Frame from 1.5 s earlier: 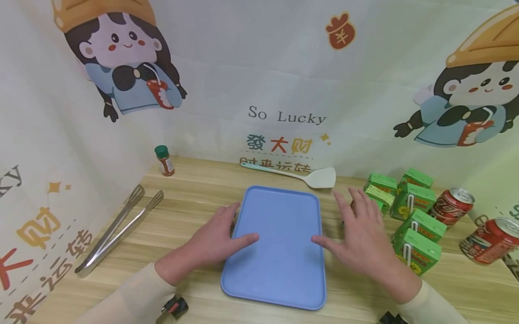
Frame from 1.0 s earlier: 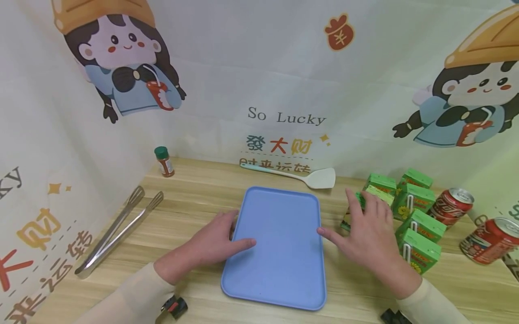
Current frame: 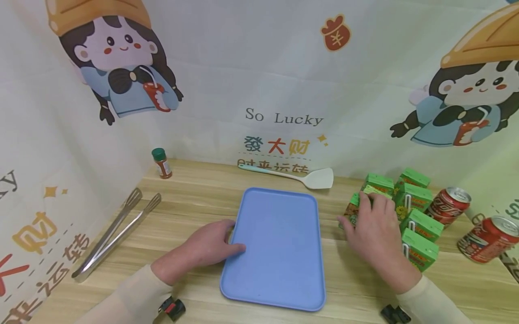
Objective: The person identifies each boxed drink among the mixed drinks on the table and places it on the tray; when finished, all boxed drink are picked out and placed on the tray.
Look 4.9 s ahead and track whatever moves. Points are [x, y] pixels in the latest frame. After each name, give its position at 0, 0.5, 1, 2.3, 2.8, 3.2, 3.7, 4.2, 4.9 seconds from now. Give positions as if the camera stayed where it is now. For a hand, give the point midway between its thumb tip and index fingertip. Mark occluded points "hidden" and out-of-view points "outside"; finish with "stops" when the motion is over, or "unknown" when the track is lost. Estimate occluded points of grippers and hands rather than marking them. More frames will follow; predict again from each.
green and brown drink carton: [352, 211] [350, 212] [350, 214] [346, 221] [345, 221] [343, 220] [341, 220] [337, 211] [296, 195]
right hand: [338, 201] [344, 200] [342, 201] [330, 206] [329, 202] [327, 200] [325, 199] [321, 192] [280, 180]

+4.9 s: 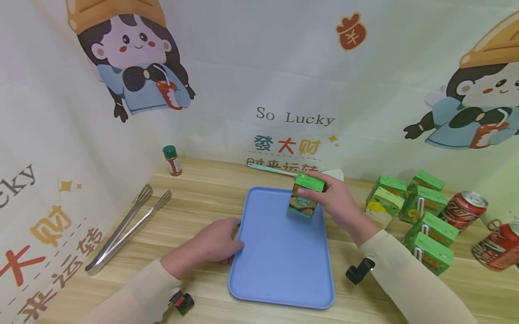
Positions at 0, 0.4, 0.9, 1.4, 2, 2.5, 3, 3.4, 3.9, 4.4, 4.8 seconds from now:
green and brown drink carton: [306, 195] [284, 192] [267, 185] [261, 187] stops
right hand: [290, 180] [269, 178] [253, 172] [248, 174] [248, 174] [258, 173] [278, 175] [292, 185] [317, 192] [336, 192] [348, 192]

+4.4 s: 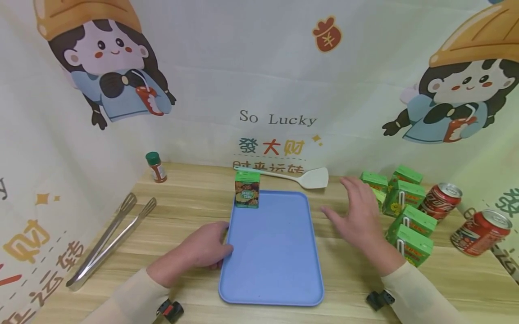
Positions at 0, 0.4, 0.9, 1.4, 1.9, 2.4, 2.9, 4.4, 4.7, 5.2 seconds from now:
lime, yellow and white drink carton: [379, 196] [379, 196] [379, 196] [379, 196] [352, 205] [351, 206] [352, 207] [330, 209] [311, 206] [278, 206]
right hand: [321, 190] [333, 189] [340, 189] [345, 191] [345, 189] [340, 191] [338, 190] [315, 189] [296, 188] [263, 190]

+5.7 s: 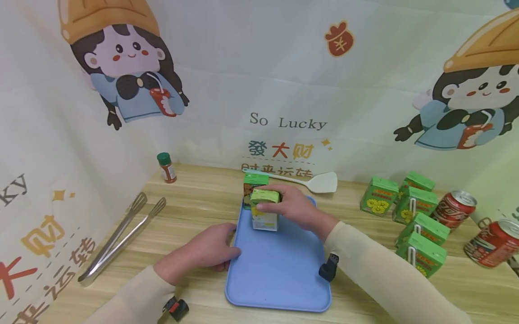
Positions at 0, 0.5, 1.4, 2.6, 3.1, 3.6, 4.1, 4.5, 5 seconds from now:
lime, yellow and white drink carton: [264, 210] [257, 208] stops
right hand: [250, 195] [243, 195] [241, 195] [261, 192] [280, 175] [311, 169] [340, 172] [351, 178] [360, 183]

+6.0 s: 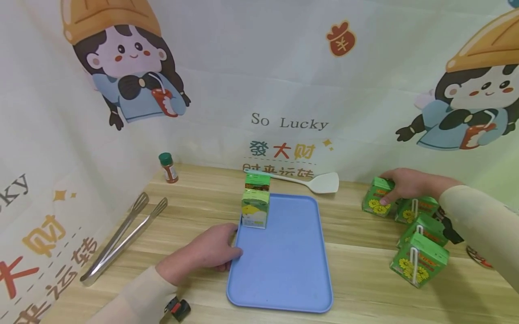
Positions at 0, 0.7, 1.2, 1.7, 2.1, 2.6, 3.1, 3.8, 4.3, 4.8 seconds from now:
green drink carton with yellow flowers: [379, 197] [379, 198] [373, 185] [359, 174] [348, 177] [328, 190] [298, 212] [273, 228] [269, 229] [261, 230]
right hand: [365, 190] [365, 195] [358, 185] [345, 167] [332, 166] [314, 175] [285, 195] [258, 212] [252, 214] [246, 215]

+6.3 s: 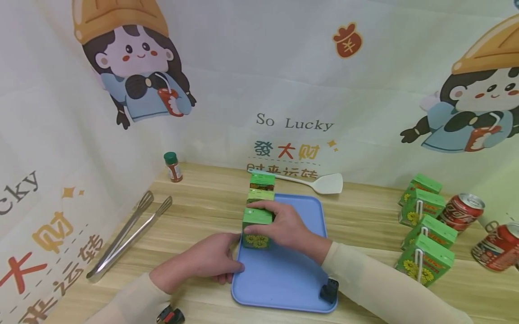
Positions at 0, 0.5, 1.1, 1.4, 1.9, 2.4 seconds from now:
right hand: [242, 214] [256, 212] [291, 210] [319, 213] [368, 219] [386, 230]

